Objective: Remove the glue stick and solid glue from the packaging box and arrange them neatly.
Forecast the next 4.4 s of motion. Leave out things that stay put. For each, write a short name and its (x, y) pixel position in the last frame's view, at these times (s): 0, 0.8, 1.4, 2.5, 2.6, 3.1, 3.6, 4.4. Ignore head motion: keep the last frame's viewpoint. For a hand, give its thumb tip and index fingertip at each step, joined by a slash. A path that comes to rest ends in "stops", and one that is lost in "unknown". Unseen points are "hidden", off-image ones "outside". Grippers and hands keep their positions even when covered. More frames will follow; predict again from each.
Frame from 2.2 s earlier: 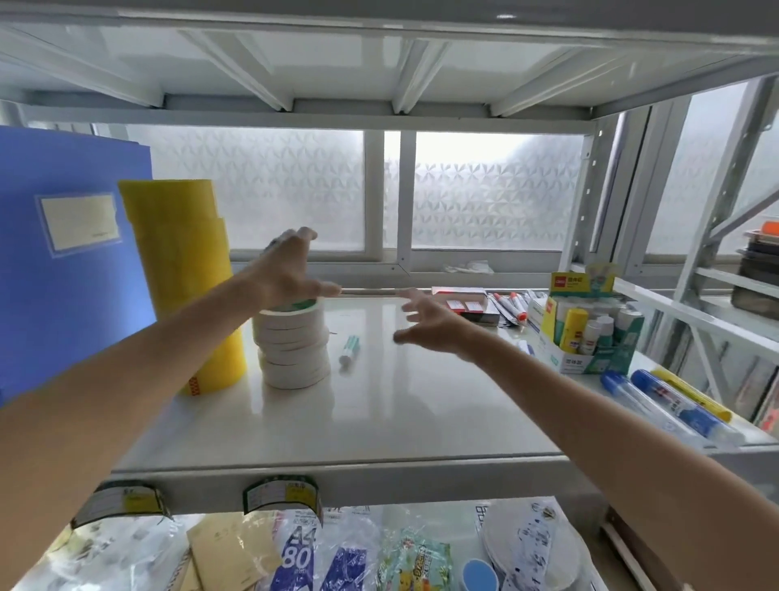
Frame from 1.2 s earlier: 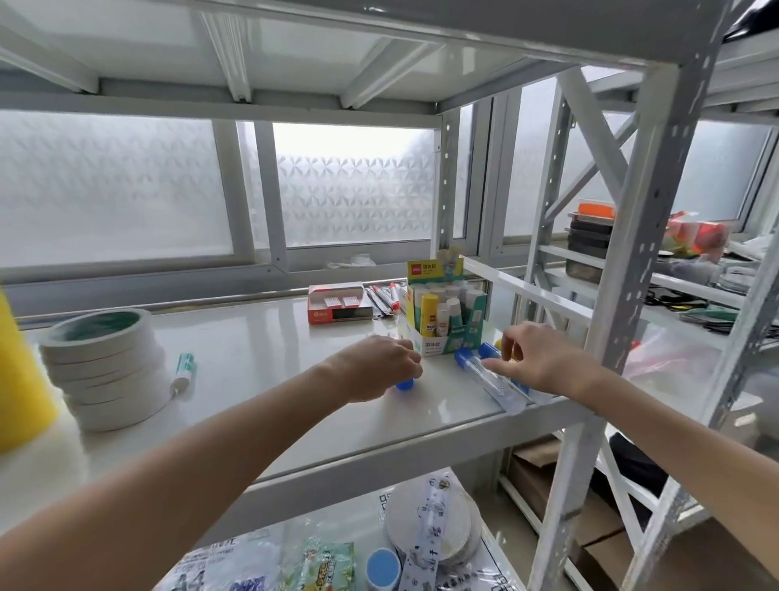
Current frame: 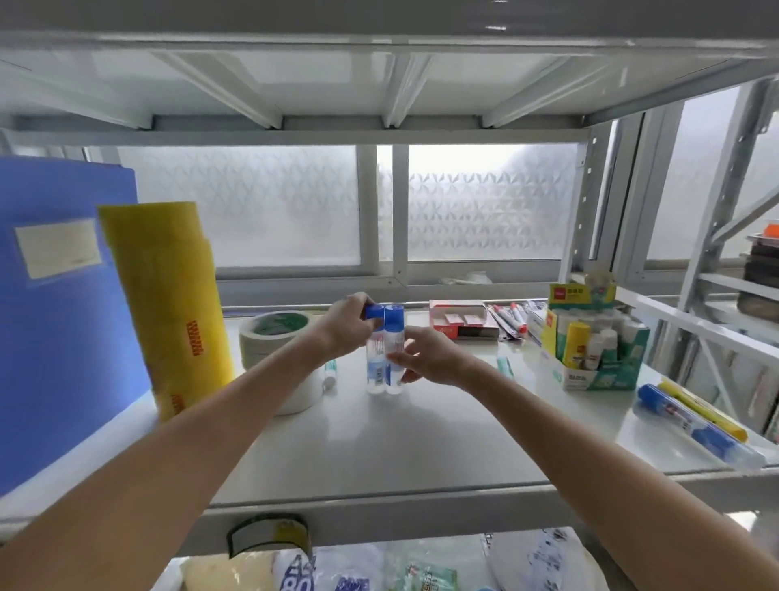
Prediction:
clear glue bottle with blue cap: (696, 425) (696, 425) (696, 425) (714, 429) (701, 423) (587, 355) (417, 353) (418, 349)
green and white glue stick: (330, 373) hidden hidden hidden (561, 393) (509, 377) (509, 377) (540, 383)
left hand: (379, 321)/(377, 315) (350, 380)/(347, 378) (349, 381)/(351, 375) (566, 391)/(564, 378) (560, 388)/(551, 371) (438, 417)/(432, 402) (368, 432)/(364, 416) (526, 381)/(521, 377)
right hand: (391, 356)/(388, 345) (416, 385)/(419, 367) (445, 386)/(444, 375) (676, 416)/(701, 412) (674, 422)/(711, 418) (559, 361)/(586, 367) (410, 356)/(417, 347) (535, 396)/(558, 388)

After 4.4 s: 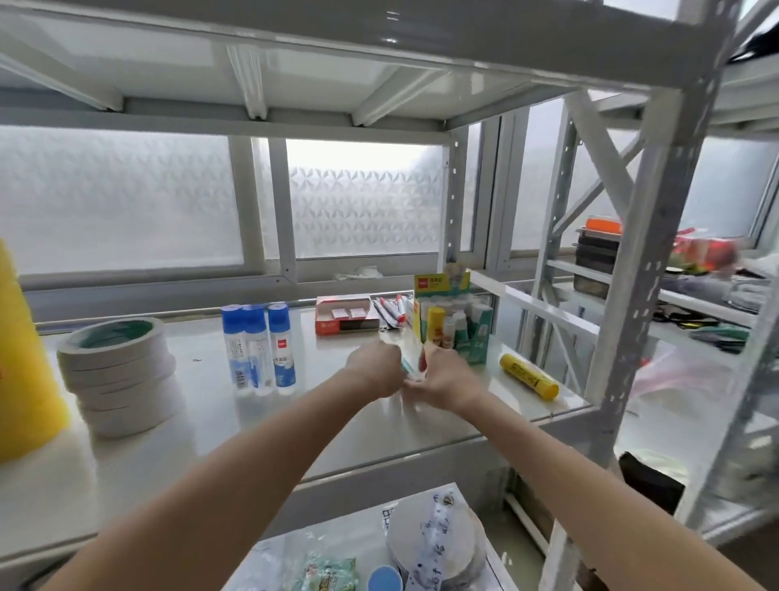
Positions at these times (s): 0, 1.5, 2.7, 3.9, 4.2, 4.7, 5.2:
green and white glue stick: (405, 367) (365, 368) (407, 375) stops
green and white glue stick: hidden (376, 382) (425, 374) stops
yellow glue stick: (529, 377) (529, 377) (519, 367) (496, 364) (494, 364) (467, 350) (348, 357)
yellow glue stick: (435, 327) (435, 327) (440, 327) hidden hidden (404, 299) (332, 362)
left hand: (392, 367)/(390, 363) (361, 348)/(362, 340) (439, 316)/(435, 306) (439, 316)/(454, 297) (437, 317)/(450, 296) (407, 271)/(408, 257) (336, 342)/(334, 337)
right hand: (399, 379)/(420, 369) (371, 356)/(373, 348) (522, 372)/(527, 369) (480, 364)/(488, 351) (477, 365)/(486, 351) (453, 355)/(461, 340) (347, 364)/(347, 349)

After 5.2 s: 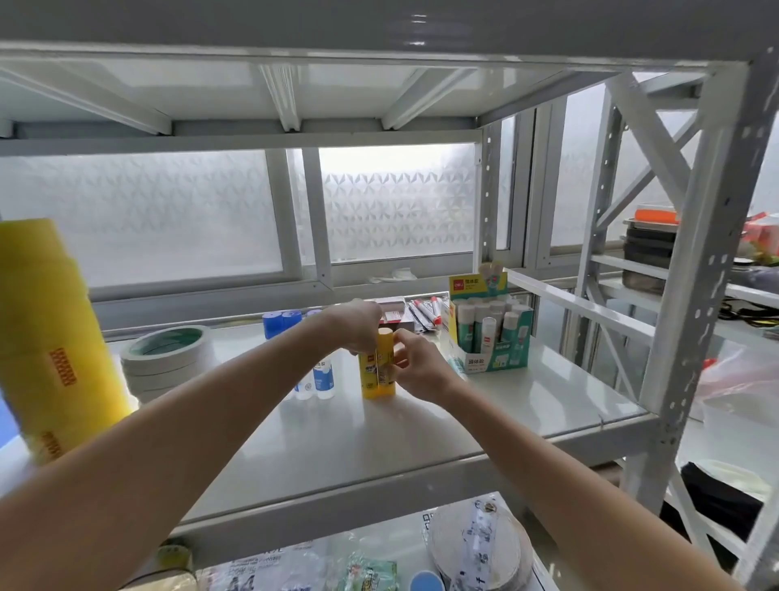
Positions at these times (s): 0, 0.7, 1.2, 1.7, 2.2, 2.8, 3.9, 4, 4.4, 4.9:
green and white glue stick: (444, 380) (444, 380) (444, 380) (444, 380) (444, 380) (444, 380) hidden hidden hidden (486, 360)
green and white glue stick: (463, 378) (463, 378) (463, 378) (463, 378) (463, 378) (463, 378) hidden hidden (517, 389) (509, 340)
small white glue stick: (488, 335) hidden hidden (425, 336) (412, 363) (413, 366) (412, 357) stops
small white glue stick: hidden hidden hidden (486, 318) (426, 364) stops
left hand: (372, 346)/(370, 341) (405, 316)/(402, 304) (492, 323)/(487, 316) (434, 314)/(439, 304) (417, 348)/(415, 333) (420, 355)/(417, 336) (465, 389)/(466, 388) (478, 396)/(477, 388) (502, 398)/(483, 385) (484, 337)/(484, 332)
right hand: (383, 368)/(383, 353) (447, 340)/(451, 319) (498, 316)/(493, 302) (482, 302)/(485, 296) (422, 339)/(422, 320) (444, 360)/(440, 326) (467, 394)/(468, 386) (480, 399)/(475, 389) (526, 402)/(524, 382) (512, 322)/(513, 313)

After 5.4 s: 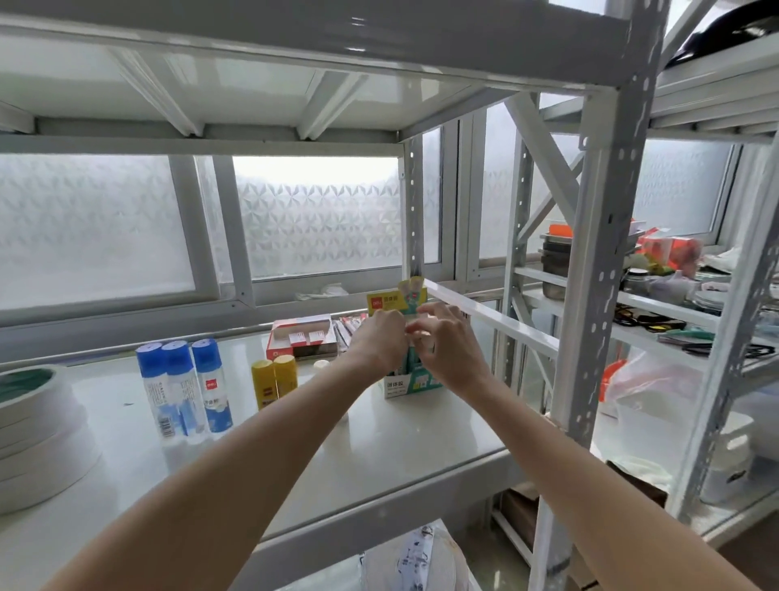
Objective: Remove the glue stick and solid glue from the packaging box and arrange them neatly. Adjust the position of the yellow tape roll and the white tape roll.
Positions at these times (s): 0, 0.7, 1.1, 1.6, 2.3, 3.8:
left hand: (404, 332)/(400, 340) (395, 335)/(396, 324) (322, 372)/(292, 379) outside outside outside
right hand: (414, 339)/(406, 328) (431, 348)/(426, 323) (366, 368)/(382, 370) outside outside outside

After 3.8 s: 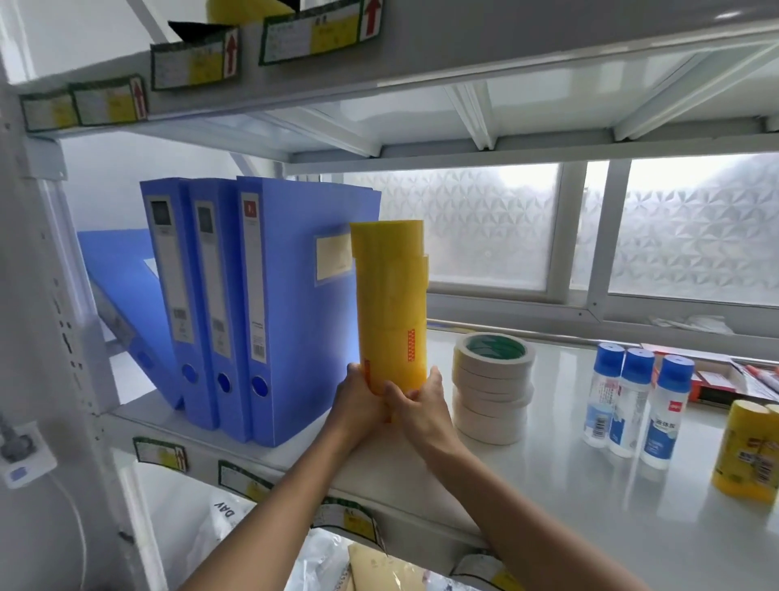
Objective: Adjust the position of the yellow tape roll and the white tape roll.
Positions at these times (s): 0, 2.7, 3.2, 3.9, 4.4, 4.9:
right hand: (377, 381)/(420, 362) (367, 322)/(415, 294) (364, 285)/(430, 257) (352, 288)/(420, 260) (359, 291)/(426, 274) (361, 294)/(418, 284)

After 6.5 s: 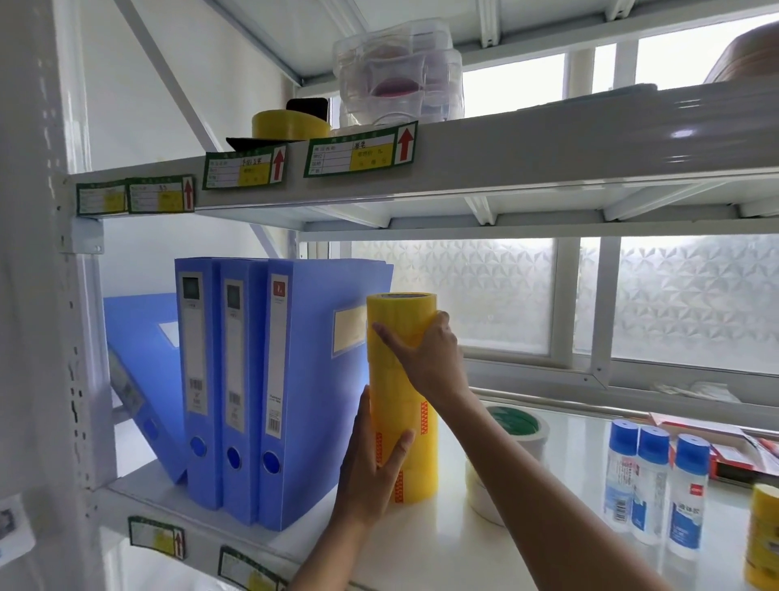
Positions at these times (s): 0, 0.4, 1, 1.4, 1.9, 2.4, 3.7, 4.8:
left hand: (413, 427)/(374, 383) (417, 433)/(362, 389) (550, 529)/(496, 470) (539, 512)/(490, 458) (543, 524)/(484, 455) (534, 523)/(478, 457) (541, 519)/(484, 458) (531, 525)/(480, 478)
right hand: (376, 325)/(425, 318) (470, 422)/(522, 376) (504, 494)/(523, 460) (502, 499)/(511, 453) (501, 507)/(511, 475) (503, 510)/(509, 486) (543, 521)/(510, 499) (547, 505)/(527, 507)

